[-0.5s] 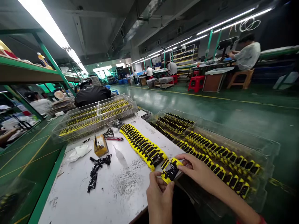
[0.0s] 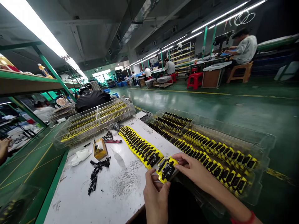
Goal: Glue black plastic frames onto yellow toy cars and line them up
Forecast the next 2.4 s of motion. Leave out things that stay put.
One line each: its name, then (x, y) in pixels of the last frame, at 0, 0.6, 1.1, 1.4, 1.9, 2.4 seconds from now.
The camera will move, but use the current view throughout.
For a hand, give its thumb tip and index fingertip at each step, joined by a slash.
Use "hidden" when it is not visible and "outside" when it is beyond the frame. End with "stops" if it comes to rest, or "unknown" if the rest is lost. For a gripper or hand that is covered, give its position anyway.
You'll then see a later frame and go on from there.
yellow toy car with black frame: (167, 170) (157, 163) (159, 164) stops
left hand: (166, 181)/(156, 170) (155, 173)/(144, 162) (157, 171)/(147, 164) (157, 171)/(148, 166) (155, 171)/(144, 162) (156, 170)/(145, 161)
right hand: (176, 165)/(172, 159) (165, 159)/(163, 155) (168, 161)/(162, 154) (168, 161)/(162, 155) (169, 161)/(162, 151) (173, 173)/(153, 149)

